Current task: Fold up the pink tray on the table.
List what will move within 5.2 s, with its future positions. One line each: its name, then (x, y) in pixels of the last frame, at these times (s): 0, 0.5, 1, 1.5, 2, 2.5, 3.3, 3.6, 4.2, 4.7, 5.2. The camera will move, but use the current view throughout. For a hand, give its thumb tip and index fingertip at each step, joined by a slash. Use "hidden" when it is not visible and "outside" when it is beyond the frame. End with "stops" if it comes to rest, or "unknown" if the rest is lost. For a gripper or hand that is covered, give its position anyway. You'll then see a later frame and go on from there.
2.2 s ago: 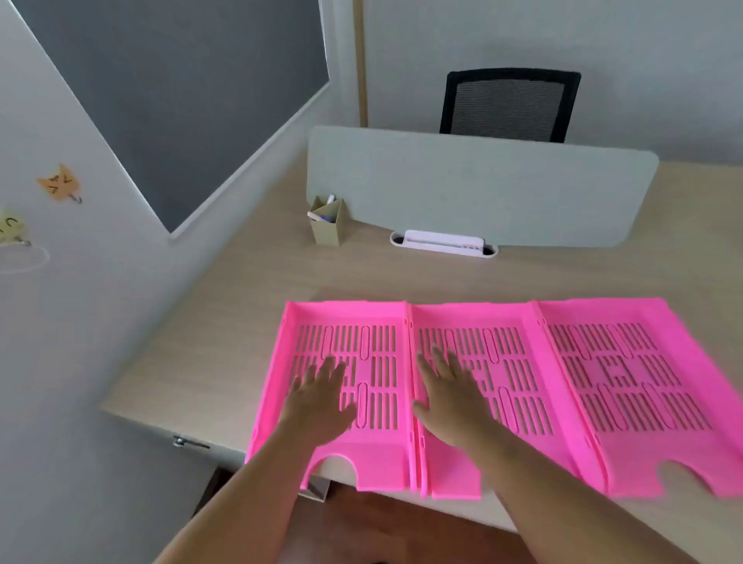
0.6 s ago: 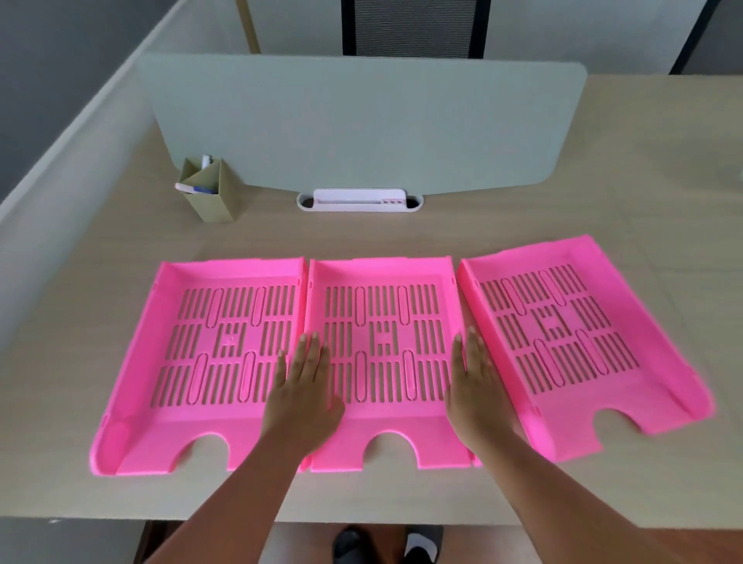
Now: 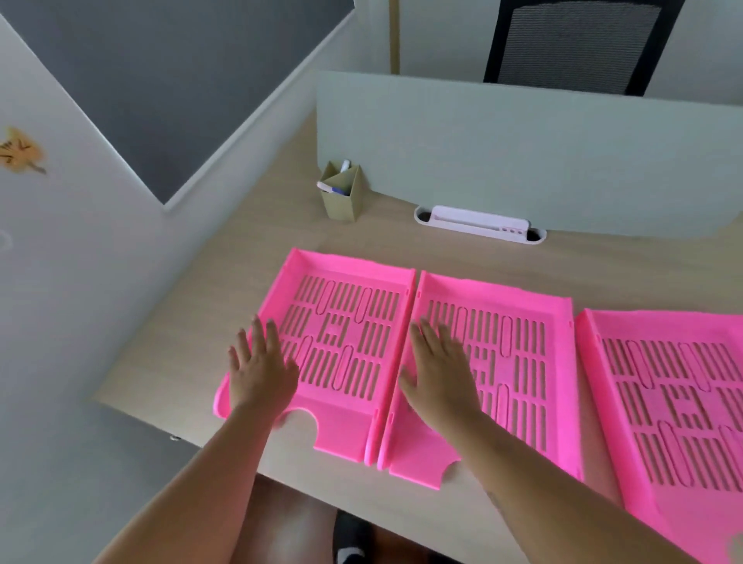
pink plastic letter tray: (333, 331) (326, 317) (469, 315) (489, 360) (491, 356) (487, 360) (476, 340) (481, 350) stops
pink plastic letter tray: (478, 366) (478, 366) (478, 366) (478, 366) (478, 366) (483, 367) (473, 350) (475, 361) stops
pink plastic letter tray: (685, 407) (685, 407) (685, 407) (685, 407) (685, 407) (685, 407) (685, 407) (685, 407) (681, 406) (658, 282) (475, 318)
left hand: (289, 353)/(264, 318) (232, 327)/(235, 342) (366, 332)/(364, 348) (391, 393)/(397, 399) (400, 406)/(410, 405) (383, 442)/(396, 431) (390, 409)/(382, 377) (477, 342)/(451, 301) (648, 505)/(655, 485) (569, 350)/(572, 341) (366, 370)/(377, 356)
right hand: (403, 360)/(416, 317) (375, 348)/(400, 311) (566, 369)/(580, 328) (581, 412)/(606, 366) (568, 419)/(597, 385) (581, 482)/(586, 437) (543, 469)/(554, 446) (684, 419)/(687, 399) outside outside (597, 444)/(602, 433)

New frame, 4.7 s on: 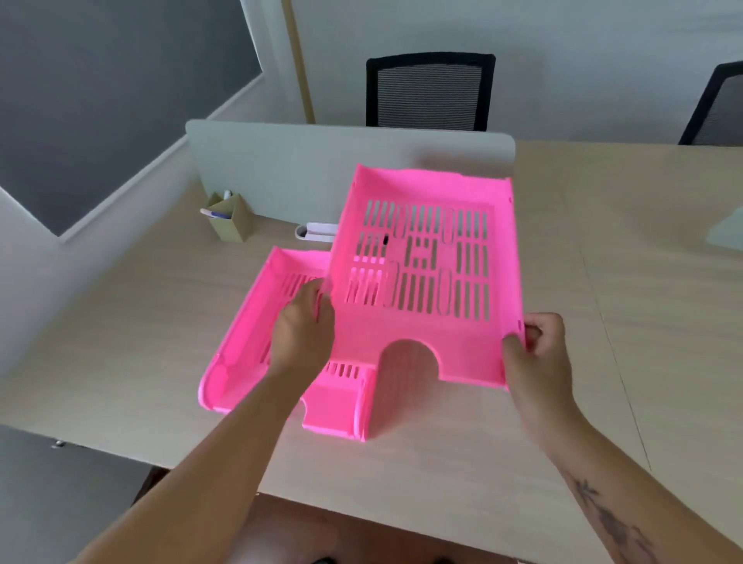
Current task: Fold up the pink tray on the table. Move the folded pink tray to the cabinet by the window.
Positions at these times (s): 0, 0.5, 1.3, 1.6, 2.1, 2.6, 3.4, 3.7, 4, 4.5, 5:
pink plastic letter tray: (290, 331) (290, 331) (290, 331) (290, 331) (303, 314) (306, 295) (161, 233) outside hidden hidden hidden
pink plastic letter tray: (296, 347) (296, 347) (296, 347) (296, 347) (307, 328) (309, 317) (187, 275) outside hidden hidden hidden
pink plastic letter tray: (420, 254) (305, 299) (317, 297) (317, 295) (316, 292) (314, 269) (129, 180) outside hidden hidden hidden
left hand: (320, 296)/(332, 293) (192, 338)/(209, 330) (208, 362)/(226, 358) (217, 365)/(226, 349) (223, 365)/(232, 354) (212, 316)/(235, 318) outside/(29, 282) unknown
right hand: (513, 338)/(516, 326) (355, 367)/(356, 358) (354, 387)/(364, 357) (350, 381)/(365, 363) (319, 383)/(359, 371) (330, 335)/(359, 332) (227, 212)/(236, 217) outside unknown

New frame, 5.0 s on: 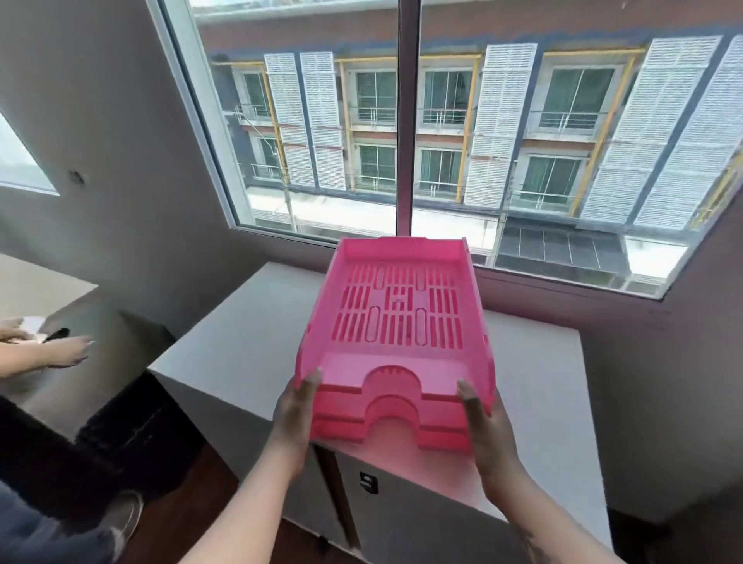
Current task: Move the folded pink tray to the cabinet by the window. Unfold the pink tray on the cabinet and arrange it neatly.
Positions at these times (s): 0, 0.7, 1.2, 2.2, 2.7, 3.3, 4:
pink plastic letter tray: (396, 328) (403, 338) (403, 338) (403, 338) (400, 321) (552, 349) (525, 376)
pink plastic letter tray: (398, 301) (366, 277) (253, 272) (271, 313) stops
left hand: (322, 361)/(332, 360) (282, 289)/(301, 275) (173, 272)/(180, 266) (265, 244)/(269, 246) (326, 319)/(323, 321) (424, 389)/(414, 379) (405, 397)/(398, 365)
right hand: (461, 379)/(459, 354) (432, 292)/(413, 281) (283, 291)/(303, 269) (358, 270)/(371, 262) (476, 353)/(471, 345) (685, 406)/(663, 388) (579, 408)/(603, 375)

